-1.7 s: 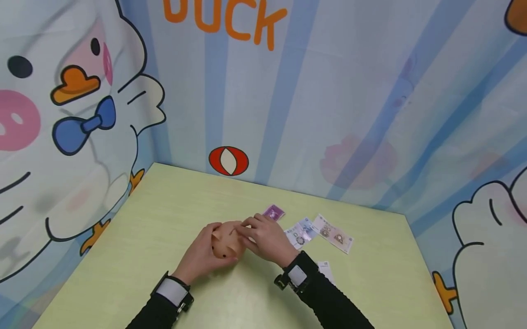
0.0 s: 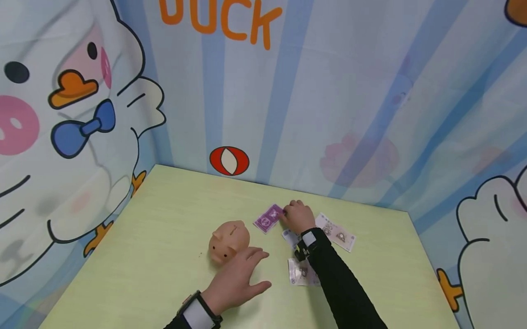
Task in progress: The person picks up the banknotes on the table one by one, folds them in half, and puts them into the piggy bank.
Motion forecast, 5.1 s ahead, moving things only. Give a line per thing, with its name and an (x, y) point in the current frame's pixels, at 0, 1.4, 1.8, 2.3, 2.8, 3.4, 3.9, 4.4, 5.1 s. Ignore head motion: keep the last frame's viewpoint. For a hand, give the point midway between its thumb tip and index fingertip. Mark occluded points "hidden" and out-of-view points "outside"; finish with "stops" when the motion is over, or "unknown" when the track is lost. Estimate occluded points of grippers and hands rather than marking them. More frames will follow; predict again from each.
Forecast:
purple banknote: (269, 218) (279, 218) (291, 210) (292, 213) (284, 215) (280, 209) (275, 221) (275, 223) (278, 218)
left hand: (269, 261) (274, 263) (276, 241) (268, 216) (266, 216) (265, 216) (259, 217) (256, 215) (257, 212)
right hand: (280, 210) (290, 208) (305, 207) (310, 211) (304, 214) (299, 203) (290, 204) (297, 211) (295, 213)

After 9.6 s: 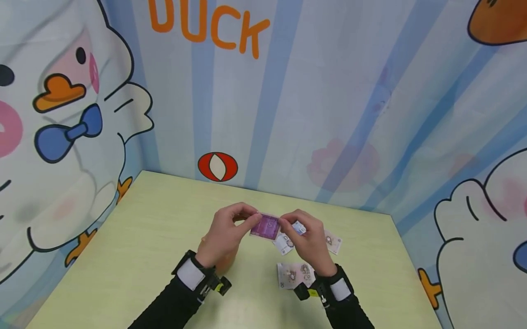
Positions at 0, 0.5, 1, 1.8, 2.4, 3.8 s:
left hand: (261, 212) (261, 219) (258, 223) (261, 225) (266, 226) (271, 224)

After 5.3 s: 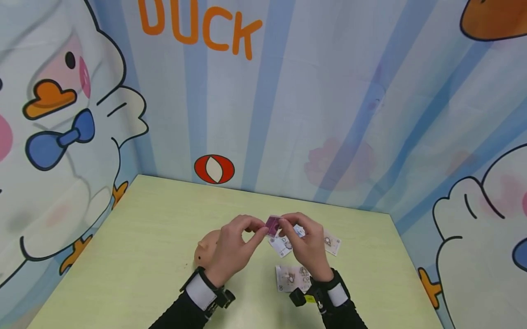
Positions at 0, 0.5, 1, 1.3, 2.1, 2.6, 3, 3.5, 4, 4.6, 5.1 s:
purple banknote: (273, 225) (271, 226) (271, 227) (272, 225) (273, 223) (274, 223) (273, 224) (275, 224) (274, 224) (270, 226) (259, 223)
left hand: (266, 224) (264, 223) (264, 226) (267, 228) (267, 228) (269, 222) (269, 221) (269, 224) (267, 226) (261, 228) (235, 219)
right hand: (278, 217) (276, 217) (275, 218) (275, 218) (274, 219) (276, 219) (274, 220) (276, 219) (278, 217) (271, 223) (262, 220)

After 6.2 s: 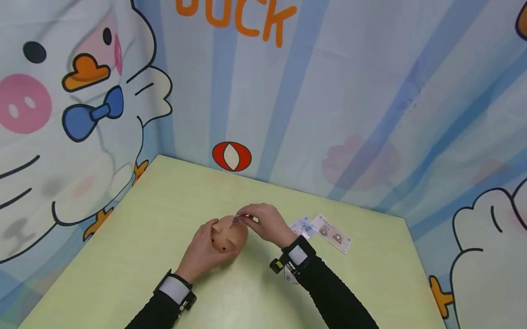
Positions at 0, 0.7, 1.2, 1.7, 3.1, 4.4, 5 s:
left hand: (229, 229) (229, 229) (229, 229) (229, 229) (229, 222) (275, 237) (276, 237)
right hand: (240, 214) (236, 219) (238, 218) (237, 219) (268, 216) (303, 214) (301, 216)

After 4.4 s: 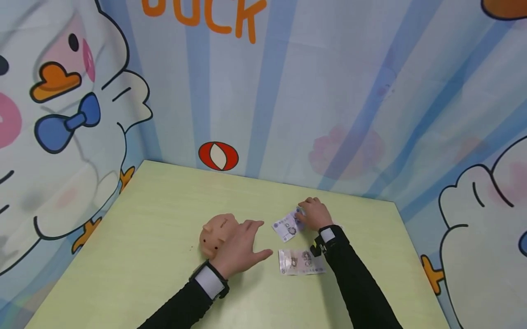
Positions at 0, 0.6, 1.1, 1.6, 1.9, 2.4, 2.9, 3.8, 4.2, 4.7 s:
pale blue banknote: (289, 226) (289, 226) (287, 222) (284, 219) (281, 216) (293, 206) (293, 210) (298, 217) (304, 219) (294, 216)
left hand: (266, 231) (268, 231) (268, 231) (271, 233) (269, 233) (270, 222) (268, 205) (265, 205) (266, 203) (259, 202)
right hand: (294, 206) (293, 208) (291, 208) (288, 203) (287, 201) (294, 198) (298, 201) (302, 203) (302, 199) (302, 205)

